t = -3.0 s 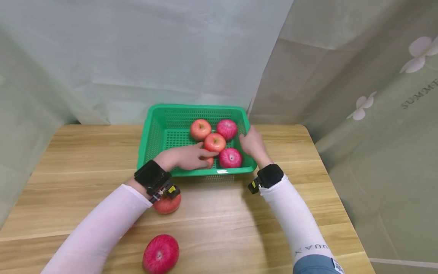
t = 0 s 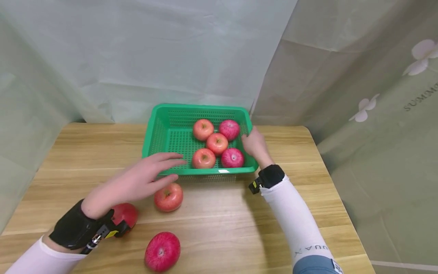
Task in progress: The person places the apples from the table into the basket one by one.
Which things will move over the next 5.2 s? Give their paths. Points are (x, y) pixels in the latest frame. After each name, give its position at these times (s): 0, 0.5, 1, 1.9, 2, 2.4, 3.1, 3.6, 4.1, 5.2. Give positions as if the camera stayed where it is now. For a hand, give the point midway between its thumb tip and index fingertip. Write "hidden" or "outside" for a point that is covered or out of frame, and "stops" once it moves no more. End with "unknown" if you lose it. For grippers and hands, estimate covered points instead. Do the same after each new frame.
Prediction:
dark red apple: (162, 251) (162, 251) (162, 251) (162, 251) (162, 251) (162, 251) (162, 251) (164, 254) (165, 248) (164, 183)
left hand: (174, 172) (175, 201) (176, 217) (178, 250) (178, 253) (176, 262) (171, 268) (169, 266) (168, 258) (166, 186)

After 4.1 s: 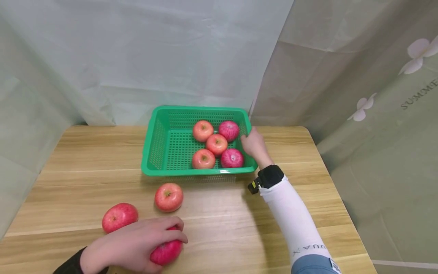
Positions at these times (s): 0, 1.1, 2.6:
dark red apple: (165, 247) (164, 182) (191, 147)
left hand: (168, 257) (166, 186) (187, 146)

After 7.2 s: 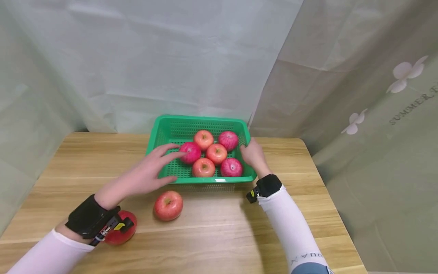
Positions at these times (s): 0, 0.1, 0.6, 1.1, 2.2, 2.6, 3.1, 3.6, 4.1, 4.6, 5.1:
left hand: (174, 167) (173, 170) (172, 182) (171, 193) (175, 216) stops

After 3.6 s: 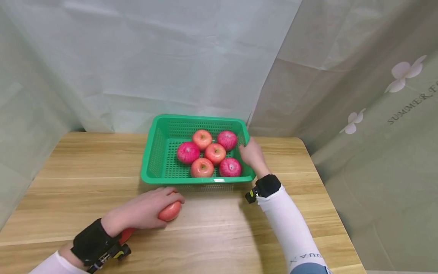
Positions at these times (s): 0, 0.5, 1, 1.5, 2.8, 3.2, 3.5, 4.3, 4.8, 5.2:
light red apple: (168, 208) (169, 208) (169, 207) (170, 207) (172, 214) (170, 206) (170, 193) (167, 153) (168, 147) (170, 143)
left hand: (169, 215) (168, 216) (170, 214) (170, 215) (174, 226) (174, 218) (174, 204) (171, 158) (169, 150) (169, 146)

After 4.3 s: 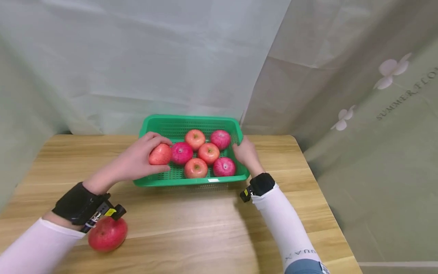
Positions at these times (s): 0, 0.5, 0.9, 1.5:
light red apple: (159, 155) (160, 149) (162, 144) (164, 138)
left hand: (163, 159) (161, 151) (162, 147) (161, 139)

